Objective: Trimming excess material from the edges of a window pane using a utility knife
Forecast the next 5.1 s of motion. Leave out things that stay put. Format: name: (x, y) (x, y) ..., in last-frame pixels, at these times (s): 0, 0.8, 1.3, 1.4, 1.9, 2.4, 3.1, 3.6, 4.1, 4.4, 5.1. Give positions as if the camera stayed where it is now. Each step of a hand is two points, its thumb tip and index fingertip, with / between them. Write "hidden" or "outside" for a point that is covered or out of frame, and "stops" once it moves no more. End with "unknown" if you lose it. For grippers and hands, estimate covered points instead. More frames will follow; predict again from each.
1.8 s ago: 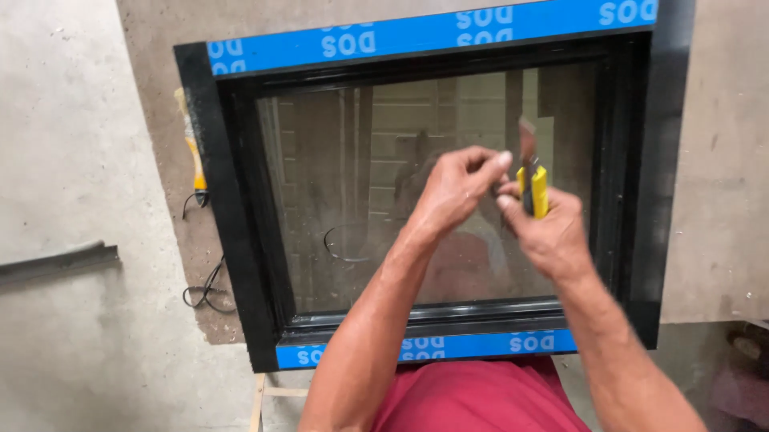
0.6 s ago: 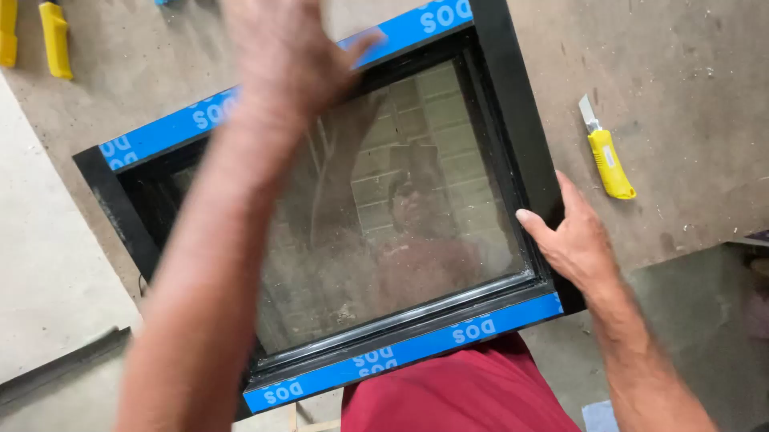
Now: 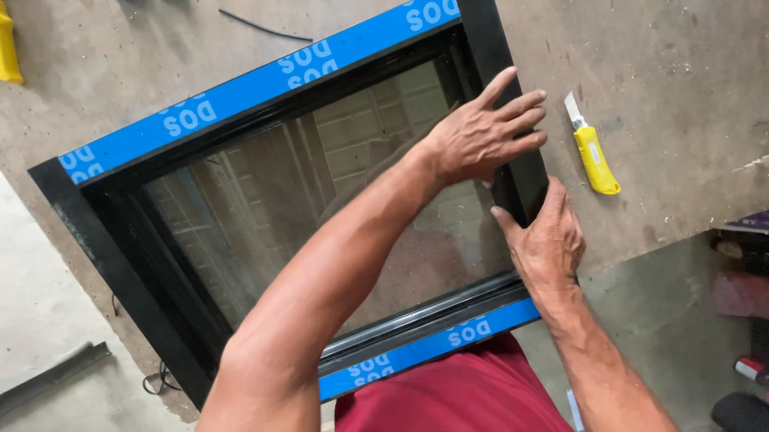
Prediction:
yellow utility knife: (591, 152) (591, 152) (591, 152) (591, 152) (591, 152) (591, 152) (591, 152) (495, 203) (416, 245) (374, 267) (336, 294)
left hand: (484, 185)/(544, 133) (471, 258)/(470, 196) (409, 363)/(385, 338) (410, 362)/(385, 346) (404, 353)/(382, 351) (363, 380)/(323, 380) (364, 398)/(329, 390) (433, 391)/(381, 361) (319, 385)/(281, 419) (287, 380)/(268, 417) (289, 388)/(269, 415)
right hand: (494, 213)/(551, 181) (489, 252)/(533, 204) (447, 372)/(453, 314) (438, 376)/(441, 319) (437, 371)/(429, 325) (374, 386)/(356, 352) (478, 341)/(479, 315) unknown

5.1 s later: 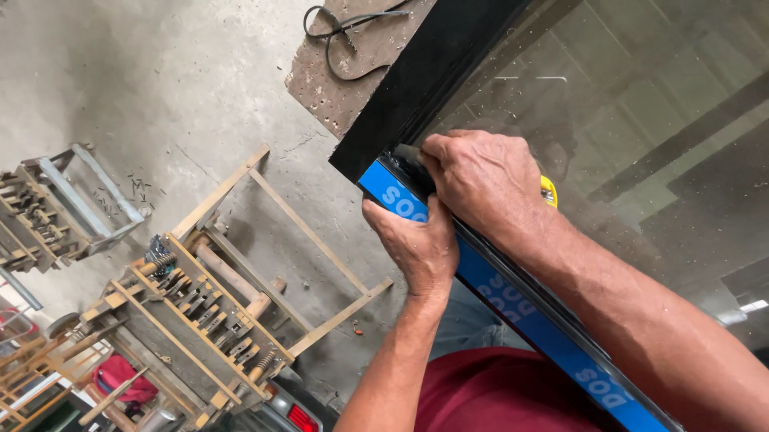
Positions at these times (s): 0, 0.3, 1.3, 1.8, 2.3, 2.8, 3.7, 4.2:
yellow utility knife: (493, 178) (506, 180) (566, 245) (614, 295) (636, 336) (653, 360) (694, 429) (680, 408)
left hand: (433, 204)/(380, 191) (414, 201)/(374, 190) (391, 201)/(360, 189) (385, 194)/(357, 184) (504, 268)/(412, 235) (537, 303)/(451, 258) outside (656, 406)/(605, 372)
right hand: (430, 160)/(438, 168) (443, 170)/(450, 178) (517, 238)/(525, 246) (578, 299)/(586, 310) (679, 380)/(661, 322) (689, 402)/(686, 353) outside outside/(739, 426)

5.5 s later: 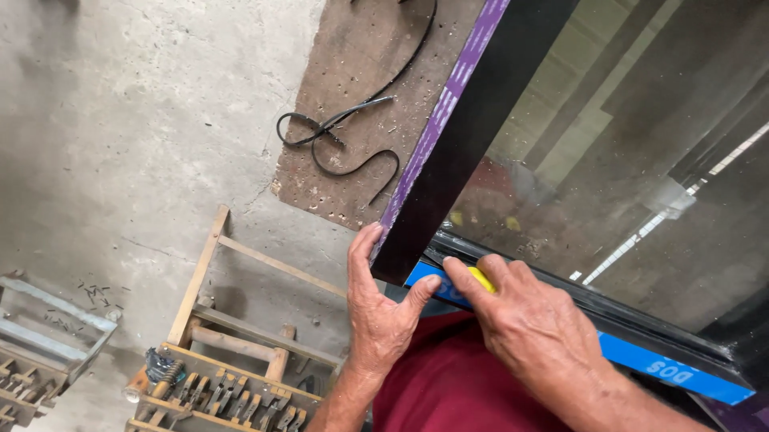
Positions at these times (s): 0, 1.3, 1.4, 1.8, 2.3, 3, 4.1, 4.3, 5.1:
yellow utility knife: (484, 282) (525, 296) (531, 299) (554, 308) (540, 287) (522, 258) (593, 314) (551, 301) (511, 276)
left hand: (432, 278)/(377, 228) (435, 280)/(375, 232) (437, 280)/(368, 239) (468, 280)/(422, 267) (470, 282)/(419, 259) (470, 280)/(427, 269) (470, 286)/(416, 255) stops
right hand: (485, 306)/(453, 263) (541, 328)/(492, 274) (541, 325)/(494, 274) (567, 335)/(515, 281) (608, 319)/(583, 279) (514, 253)/(507, 250) (601, 332)/(577, 282) (540, 314)/(519, 287) (511, 301)/(483, 263)

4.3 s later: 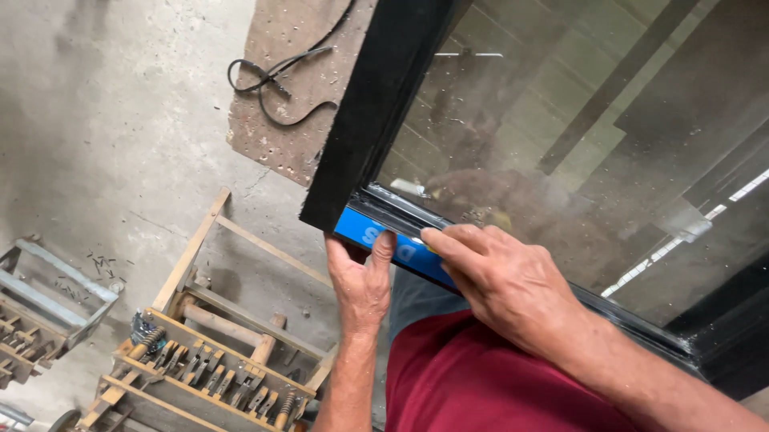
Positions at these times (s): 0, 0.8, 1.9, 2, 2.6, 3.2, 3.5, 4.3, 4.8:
yellow utility knife: (463, 252) (432, 229) (438, 217) (439, 216) (435, 224) (456, 205) (480, 218) (603, 262) (560, 254)
left hand: (388, 233)/(350, 207) (385, 231)/(350, 210) (394, 230)/(344, 203) (394, 230)/(345, 203) (391, 230)/(344, 205) (349, 234)/(300, 224) (356, 195)/(352, 202) (364, 179)/(357, 187) (357, 174)/(358, 180)
right hand: (453, 265)/(433, 236) (430, 254)/(407, 215) (419, 212)/(403, 198) (422, 212)/(403, 195) (404, 208)/(384, 199) (430, 205)/(423, 187) (459, 214)/(447, 190) (583, 257)/(575, 229) (542, 258)/(536, 215)

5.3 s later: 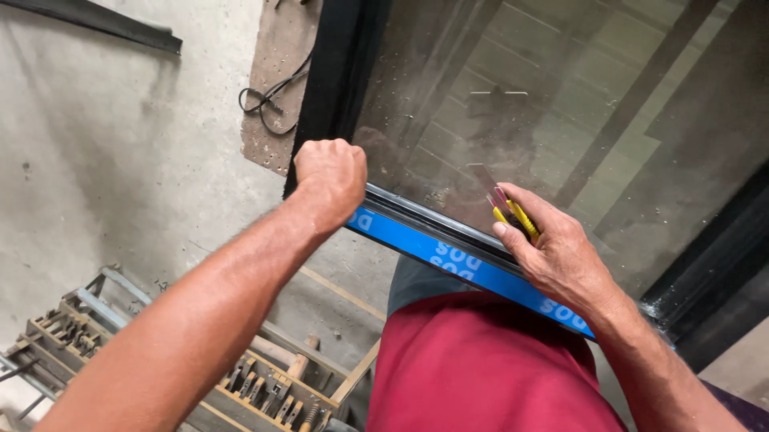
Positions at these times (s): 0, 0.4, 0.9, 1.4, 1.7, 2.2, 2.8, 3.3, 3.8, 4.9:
yellow utility knife: (514, 218) (506, 231) (386, 199) (370, 198) (366, 200) (385, 210) (380, 200) (377, 201) (406, 202) (407, 208)
left hand: (346, 171)/(343, 173) (281, 144)/(274, 152) (279, 147)/(292, 141) (267, 144)/(287, 134) (266, 142)/(286, 133) (263, 141)/(283, 133) (266, 144)/(286, 137) stops
right hand: (498, 228)/(498, 188) (495, 230)/(486, 192) (373, 211)/(353, 196) (366, 211)/(346, 191) (371, 221)/(344, 189) (393, 225)/(362, 191) (388, 219)/(358, 193) (386, 222)/(355, 191) (415, 228)/(382, 192) (419, 230)/(386, 196)

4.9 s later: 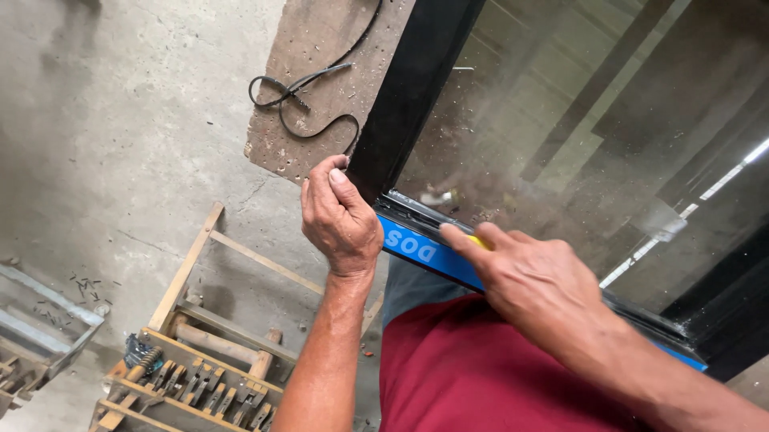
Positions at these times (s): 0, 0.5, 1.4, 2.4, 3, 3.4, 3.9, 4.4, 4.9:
yellow utility knife: (481, 245) (523, 269) (553, 288) (684, 353) (700, 357) (735, 372) (761, 392) (765, 382) outside
left hand: (331, 174)/(343, 161) (332, 176)/(344, 161) (415, 222)/(426, 200) (430, 231)/(439, 209) (432, 232)/(439, 212) (437, 234)/(445, 214) (437, 236)/(445, 216) (434, 233)/(444, 214) (430, 236)/(444, 214)
right hand: (497, 271)/(452, 229) (549, 290)/(492, 246) (566, 316)/(523, 271) (692, 383)/(647, 328) (732, 397)/(664, 333) (762, 404)/(696, 345) (734, 399)/(699, 356) (720, 371)/(706, 371) outside

